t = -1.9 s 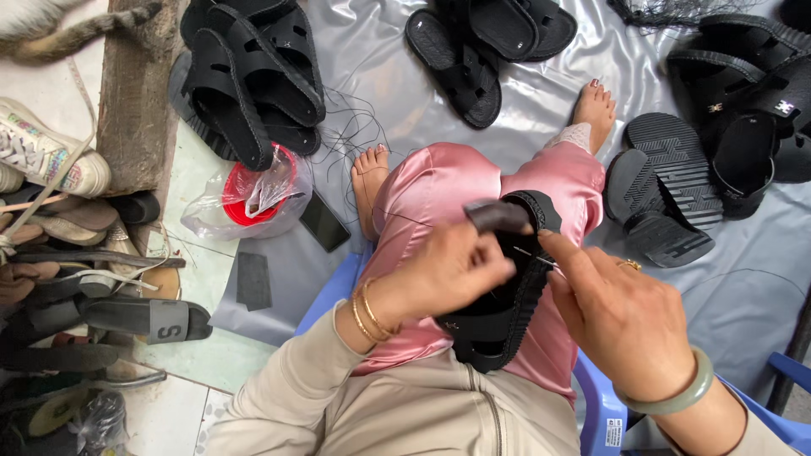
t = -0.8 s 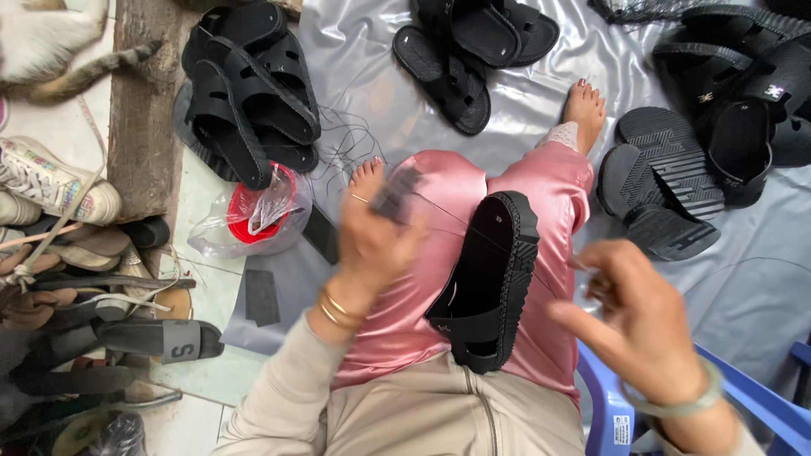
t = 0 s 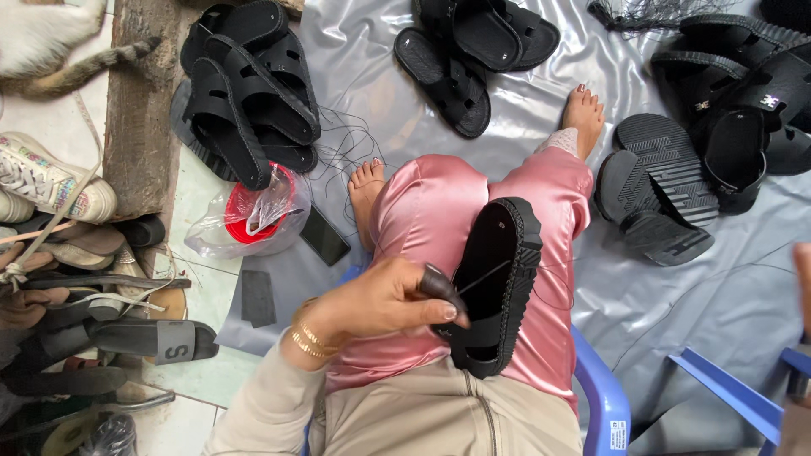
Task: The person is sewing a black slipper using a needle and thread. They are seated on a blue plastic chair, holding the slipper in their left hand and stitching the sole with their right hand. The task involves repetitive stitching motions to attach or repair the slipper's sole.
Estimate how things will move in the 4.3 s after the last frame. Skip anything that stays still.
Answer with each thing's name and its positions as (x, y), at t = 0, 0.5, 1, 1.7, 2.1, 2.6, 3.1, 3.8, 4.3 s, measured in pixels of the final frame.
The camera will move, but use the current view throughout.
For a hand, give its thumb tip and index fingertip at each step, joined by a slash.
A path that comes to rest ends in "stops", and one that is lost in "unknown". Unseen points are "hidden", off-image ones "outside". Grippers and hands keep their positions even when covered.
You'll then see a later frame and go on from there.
stitching awl needle: (807, 332) (569, 316) (659, 277) (537, 261) (544, 258) (554, 275) (538, 258) (571, 261) (629, 348)
black sewing thread: (482, 276) (472, 164) (585, 270) (422, 161) (398, 210) (388, 256) (382, 231) (415, 222) (473, 223)
left hand: (458, 300)/(464, 307) (438, 61)/(463, 66) (538, 277)/(502, 266) (500, 273)/(487, 203) (523, 280)/(511, 193) (272, 232)/(254, 236) (482, 318)/(480, 313) (512, 279)/(532, 227) (459, 204)/(468, 193)
right hand: (757, 247)/(771, 221) (613, 282)/(608, 311) (634, 263)/(628, 274) (575, 297)/(543, 247) (586, 275)/(553, 259) (561, 300)/(551, 247) (548, 278)/(529, 236) (603, 292)/(556, 230) (611, 363)/(592, 340)

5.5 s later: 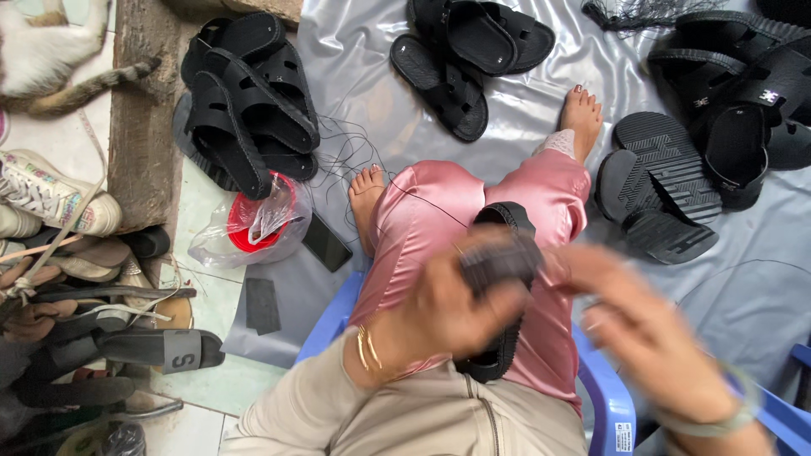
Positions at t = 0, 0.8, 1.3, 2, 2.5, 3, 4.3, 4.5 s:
black slipper: (492, 304) (491, 283) (493, 315) (481, 343) (497, 353) (503, 344) (539, 324) (540, 319)
stitching awl needle: hidden (580, 302) (632, 308) (568, 340) (570, 355) hidden (562, 353) (568, 348)
black sewing thread: (424, 200) (470, 183) (597, 283) (400, 343) (342, 301) (388, 322) (397, 303) (397, 302)
left hand: (524, 296)/(524, 252) (421, 70)/(447, 79) (537, 290)/(500, 271) (348, 331)/(332, 310) (226, 312)/(209, 319) (512, 380)/(511, 292) (540, 367)/(525, 297) (540, 364)/(523, 301)
right hand: (595, 310)/(566, 276) (624, 271)/(630, 298) (679, 263)/(658, 295) (526, 325)/(520, 286) (540, 346)/(544, 312) (595, 394)/(578, 349) (602, 383)/(564, 330) (583, 376)/(566, 323)

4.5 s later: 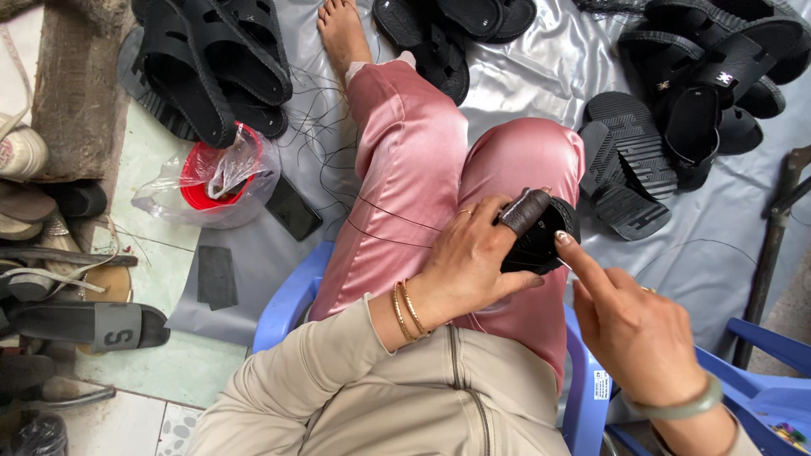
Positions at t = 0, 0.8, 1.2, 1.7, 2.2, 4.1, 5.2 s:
black slipper: (537, 241) (517, 248) (519, 256) (518, 260) (494, 261) (505, 233) (498, 247)
stitching awl needle: (566, 266) (565, 282) (544, 265) (686, 346) (617, 317) (631, 299) (599, 289)
black sewing thread: (390, 225) (410, 215) (406, 216) (400, 218) (448, 207) (571, 290) (388, 202)
left hand: (539, 283)/(523, 220) (512, 287)/(520, 287) (508, 288)/(530, 232) (531, 269)/(561, 241) (437, 178)/(426, 170) (539, 290)/(512, 272) (516, 276)/(522, 189)
right hand: (581, 293)/(566, 239) (567, 286)/(562, 250) (561, 298)/(553, 256) (692, 372)/(676, 304) (574, 328)/(592, 295) (594, 285)/(596, 302) (606, 301)/(556, 253)

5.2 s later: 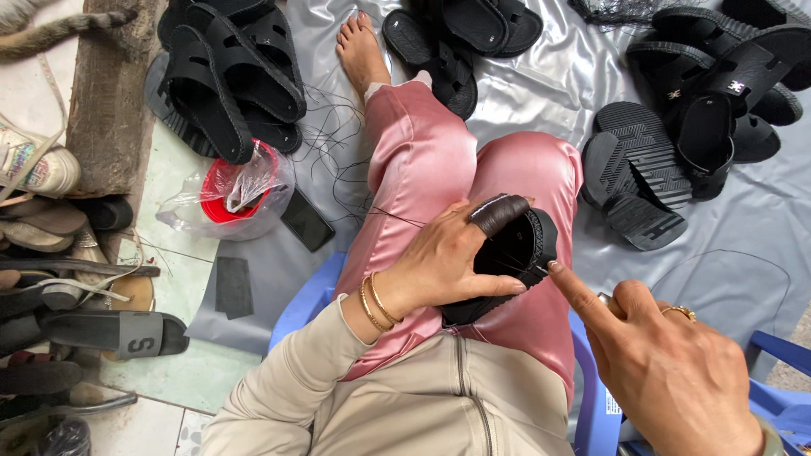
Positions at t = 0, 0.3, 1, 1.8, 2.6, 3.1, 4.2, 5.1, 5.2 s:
black slipper: (504, 260) (507, 260) (510, 258) (513, 258) (520, 267) (501, 272) (502, 263) (497, 273) (512, 249)
stitching awl needle: (606, 301) (607, 303) (582, 288) (543, 270) hidden hidden (795, 337) (652, 316) (630, 290)
black sewing thread: (395, 217) (399, 216) (400, 215) (406, 220) (400, 228) (398, 222) (549, 293) (360, 141) (427, 195)
left hand: (522, 288)/(526, 203) (525, 289)/(531, 204) (529, 284)/(535, 203) (497, 281)/(496, 287) (513, 295)/(552, 240) (501, 238)/(538, 223) (480, 303)/(450, 299) (549, 245)/(535, 196) (525, 273)/(497, 261)
right hand: (613, 314)/(561, 266) (612, 313)/(563, 268) (597, 303)/(558, 265) (571, 288)/(553, 252) (609, 312)/(560, 251) (640, 376)/(616, 333) (751, 254)/(738, 245) (603, 295)/(604, 321) (603, 292)/(605, 286)

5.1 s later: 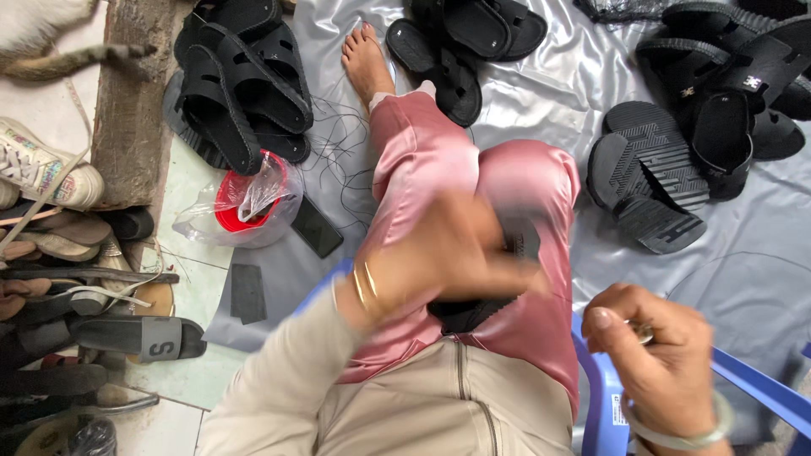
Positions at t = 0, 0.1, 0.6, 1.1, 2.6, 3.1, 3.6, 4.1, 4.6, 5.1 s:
black slipper: (488, 285) (502, 261) (479, 271) (497, 266) (509, 274) (508, 282) (490, 280) (497, 282) (490, 270) (490, 270)
stitching awl needle: (640, 332) (620, 304) (537, 275) (605, 303) (535, 279) (583, 309) (642, 345) (575, 316) (568, 346) (577, 321)
black sewing thread: (348, 158) (415, 210) (443, 255) (382, 228) (407, 232) (570, 293) (451, 223) (405, 214) (421, 227) (548, 300)
left hand: (535, 259)/(521, 210) (510, 288)/(484, 274) (410, 263)/(375, 273) (519, 294)/(520, 212) (510, 288)/(535, 209) (526, 286)/(538, 260) (445, 195)/(413, 197) (480, 269)/(510, 231) (545, 315)/(572, 279) (461, 293)/(448, 293)
right hand: (591, 309)/(593, 336) (592, 306)/(594, 300) (576, 316)/(546, 261) (594, 321)/(553, 266) (560, 297)/(539, 258) (636, 342)/(595, 275) (591, 342)/(600, 344) (535, 325)/(548, 298) (570, 301)/(551, 295) (391, 89)/(391, 48)

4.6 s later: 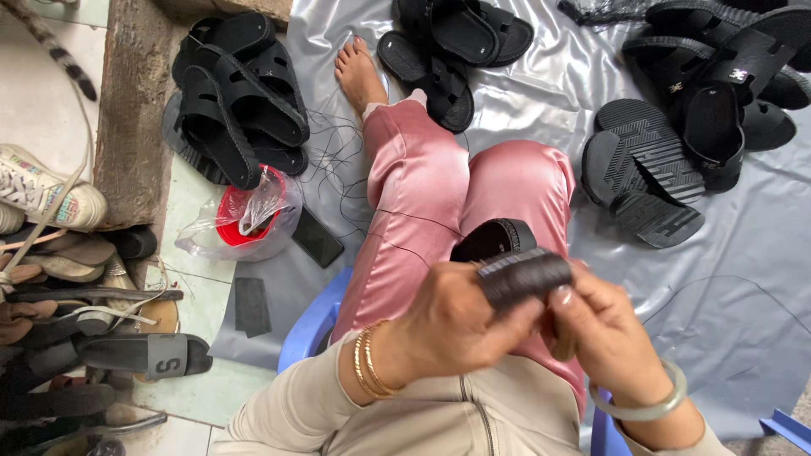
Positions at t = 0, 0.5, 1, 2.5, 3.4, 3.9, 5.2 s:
black slipper: (494, 243) (494, 243) (494, 243) (494, 243) (496, 277) (493, 278) (490, 263)
stitching awl needle: (563, 337) (570, 312) (578, 290) hidden (596, 322) (529, 285) (614, 338)
black sewing thread: (412, 228) (544, 296) (472, 191) (379, 244) (371, 249) (369, 249) (387, 253)
left hand: (535, 305)/(557, 268) (456, 292)/(443, 293) (446, 67)/(474, 85) (288, 237)/(275, 226) (516, 307)/(513, 231) (513, 304)/(506, 234) (515, 300)/(535, 268)
right hand: (562, 292)/(544, 289) (381, 100)/(378, 61) (539, 278)/(561, 300) (588, 335)/(564, 291) (611, 341)/(549, 278) (552, 308)/(526, 266) (641, 373)/(606, 304)

